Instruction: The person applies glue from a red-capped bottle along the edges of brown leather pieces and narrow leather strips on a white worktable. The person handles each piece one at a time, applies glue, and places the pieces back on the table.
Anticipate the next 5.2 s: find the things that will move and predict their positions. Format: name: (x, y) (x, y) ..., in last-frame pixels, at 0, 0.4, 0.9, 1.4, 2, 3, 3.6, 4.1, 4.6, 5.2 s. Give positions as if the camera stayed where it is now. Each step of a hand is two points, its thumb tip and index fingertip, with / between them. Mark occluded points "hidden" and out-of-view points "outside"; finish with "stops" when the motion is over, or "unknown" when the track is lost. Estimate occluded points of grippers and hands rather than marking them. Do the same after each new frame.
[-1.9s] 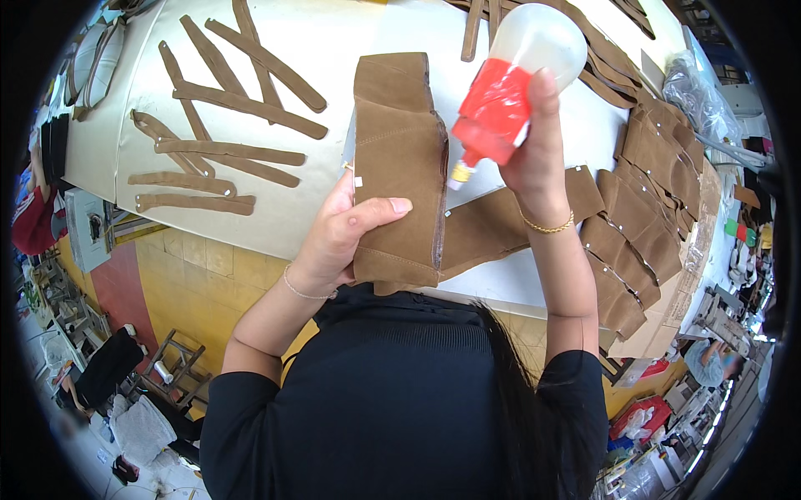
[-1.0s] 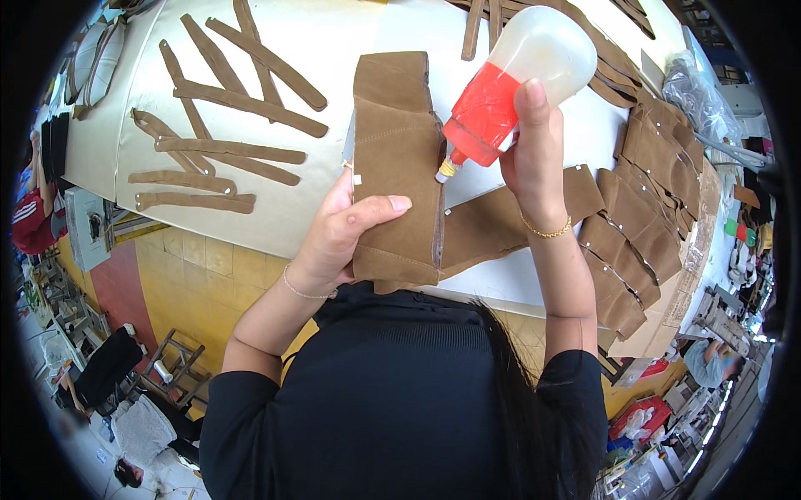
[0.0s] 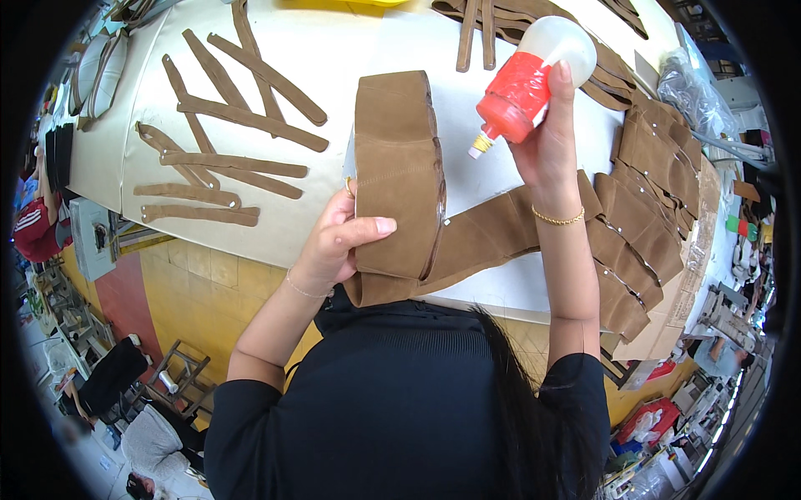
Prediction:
glue bottle with red cap: (534, 79) (498, 55) (475, 58) (478, 62) (471, 65) (489, 85) (481, 72) (409, 72) (424, 97) (397, 139)
wide brown leather band: (398, 177) (405, 179) (412, 180) (416, 181) (419, 184) (414, 182) (369, 193) (339, 219) (329, 239) (319, 247)
left hand: (388, 222)/(399, 171) (398, 242)/(412, 183) (408, 253)/(430, 203) (412, 257)/(434, 209) (414, 260)/(438, 214) (412, 258)/(434, 208) (334, 223)/(358, 174) (282, 260)/(323, 215) (266, 293)/(301, 261) (274, 295)/(299, 269)
right hand: (568, 67)/(517, 61) (496, 47)/(476, 63) (460, 51)/(453, 63) (465, 51)/(457, 67) (445, 67)/(444, 65) (496, 74)/(466, 90) (492, 44)/(454, 73) (398, 42)/(403, 84) (406, 69)/(409, 108) (380, 124)/(393, 161)

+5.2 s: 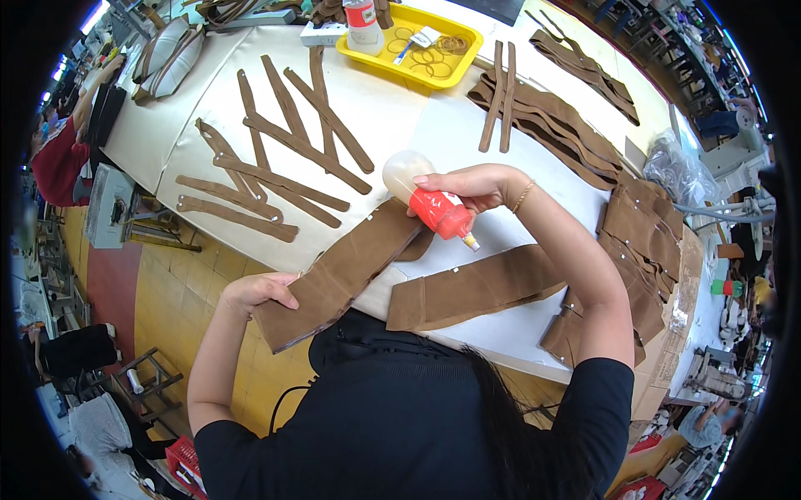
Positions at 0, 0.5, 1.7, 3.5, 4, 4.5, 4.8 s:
glue bottle with red cap: (427, 196) (542, 150) (671, 162) (622, 203) (628, 233) (608, 214) (608, 214)
wide brown leather band: (348, 269) (389, 224) (593, 112) stops
wide brown leather band: (477, 287) (477, 287) (477, 287) (477, 287) (478, 264) stops
left hand: (294, 305)/(318, 291) (277, 286)/(290, 278) (544, 69)/(541, 64) (486, 215)/(473, 207) (522, 209)/(508, 206) (514, 210)/(503, 208) (518, 213)/(507, 209)
right hand: (418, 181)/(419, 214) (562, 122)/(513, 133) (683, 152)/(666, 154) (643, 191)/(604, 184) (649, 241)/(618, 222) (616, 211)/(592, 213) (615, 211)/(592, 215)

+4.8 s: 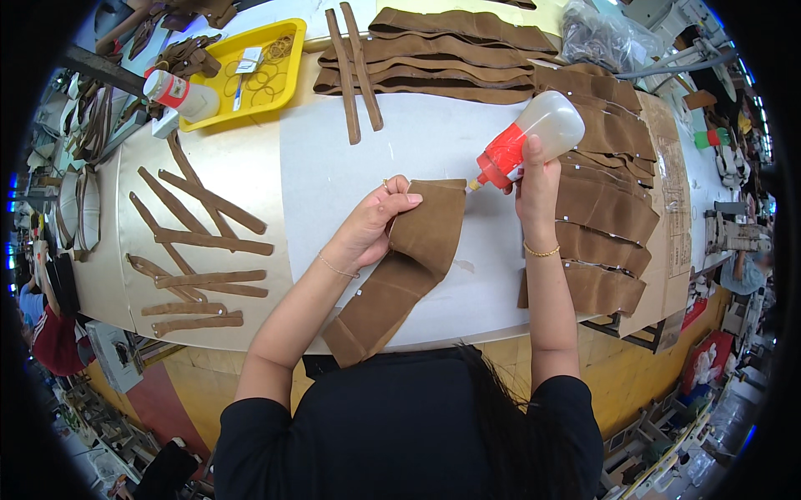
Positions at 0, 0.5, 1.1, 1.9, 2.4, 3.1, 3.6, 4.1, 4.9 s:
glue bottle with red cap: (529, 139) (524, 142) (552, 153) (531, 136) (524, 136) (516, 165) (532, 187) (534, 145) (503, 164)
left hand: (416, 197)/(404, 195) (419, 194)/(406, 195) (424, 197)/(431, 187) (431, 236)/(441, 201) (431, 234)/(444, 199) (424, 224)/(440, 193) (417, 211)/(429, 196) (414, 242)/(417, 213) (411, 241)/(416, 210)
right hand: (533, 135)/(513, 145) (529, 139)/(507, 148) (577, 154)/(536, 143) (524, 136)/(517, 137) (514, 137)/(511, 137) (510, 176)/(501, 170) (552, 197)/(516, 173) (528, 145)/(519, 145) (503, 164)/(484, 165)

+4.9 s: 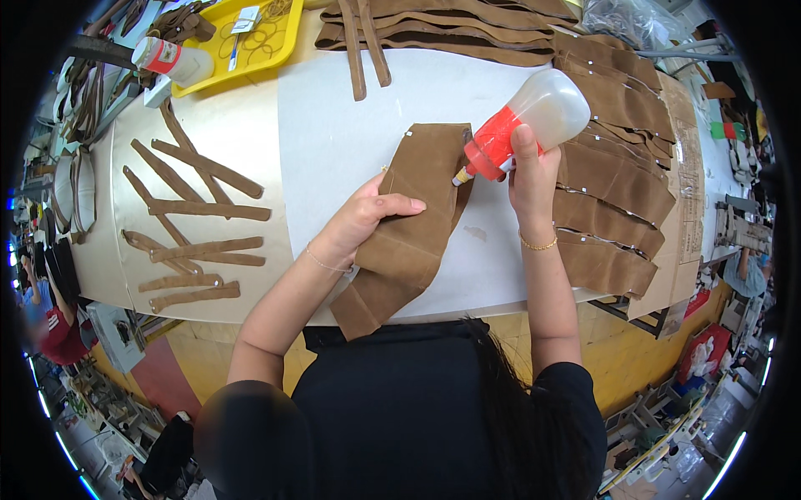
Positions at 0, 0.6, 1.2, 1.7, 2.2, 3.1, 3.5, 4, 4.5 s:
glue bottle with red cap: (524, 125) (521, 157) (533, 176) (506, 182) (534, 169) (554, 162) (551, 160) (536, 148) (537, 144)
left hand: (421, 205)/(427, 171) (424, 205)/(434, 171) (417, 187)/(435, 189) (418, 184)/(435, 191) (415, 189)/(436, 200) (410, 242)/(412, 184) (413, 246)/(409, 167) (420, 277)/(428, 202) unknown
right hand: (526, 124)/(503, 126) (524, 169)/(502, 161) (536, 200)/(508, 162) (464, 234)/(479, 172) (506, 210)/(507, 153) (587, 169)/(533, 146) (565, 167)/(536, 149) (525, 163)/(514, 149) (528, 158)/(514, 141)

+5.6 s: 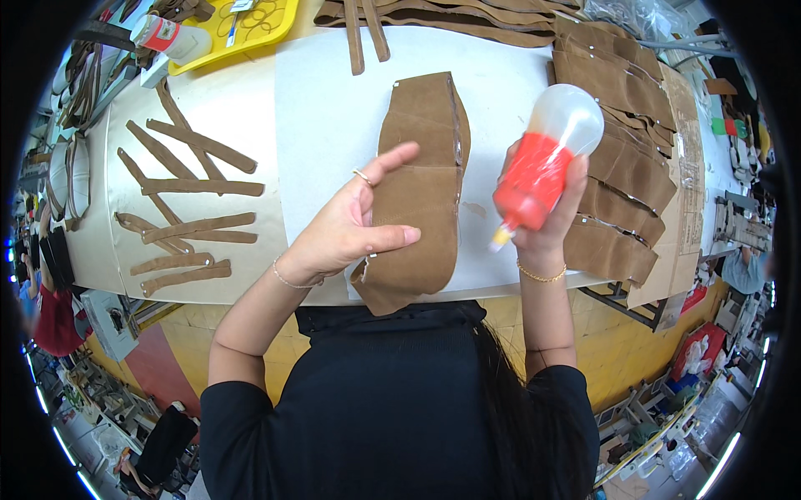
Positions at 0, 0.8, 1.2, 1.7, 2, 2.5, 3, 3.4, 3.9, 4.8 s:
glue bottle with red cap: (547, 157) (554, 135) (529, 110) (519, 120) (523, 141) (521, 173) (526, 193) (557, 155) (533, 108) (526, 151)
wide brown leather band: (418, 194) (415, 201) (413, 201) (410, 198) (409, 198) (408, 197) (406, 197) (415, 201) (409, 213) (407, 214)
left hand: (417, 233)/(417, 156) (414, 275)/(432, 220) (409, 264)/(429, 211) (408, 262)/(428, 209) (408, 262)/(429, 209) (407, 260)/(431, 205) (412, 250)/(436, 205) (411, 227)/(429, 200) (410, 273)/(432, 224) (407, 273)/(432, 220)
right hand: (589, 159)/(528, 135) (580, 134)/(537, 123) (533, 101)/(505, 111) (524, 113)/(494, 121) (537, 142)/(500, 137) (543, 197)/(495, 154) (541, 223)/(498, 167) (589, 164)/(532, 128) (546, 106)/(507, 108) (541, 159)/(500, 149)

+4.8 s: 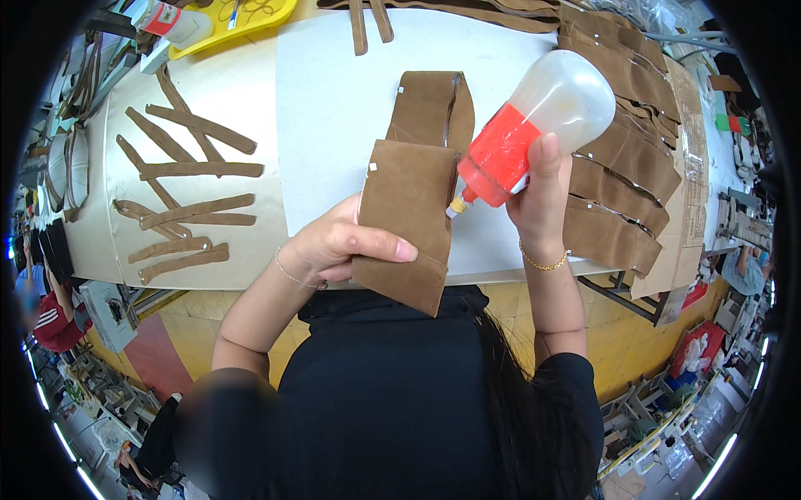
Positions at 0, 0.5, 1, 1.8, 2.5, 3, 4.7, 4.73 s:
glue bottle with red cap: (533, 127) (525, 151) (545, 179) (549, 159) (539, 91) (476, 66) outside outside
wide brown leather band: (411, 190) (409, 190) (407, 190) (407, 191) (359, 197) (337, 202) outside outside
left hand: (411, 251)/(436, 198) (412, 250)/(438, 199) (405, 244)/(431, 193) (405, 252)/(438, 199) (295, 269)/(306, 262) (275, 264)/(257, 271) outside outside
right hand: (549, 134)/(507, 126) (550, 172)/(492, 130) (566, 229)/(512, 133) (548, 223)/(526, 120) (567, 72)/(513, 80) (493, 32)/(455, 68) outside outside

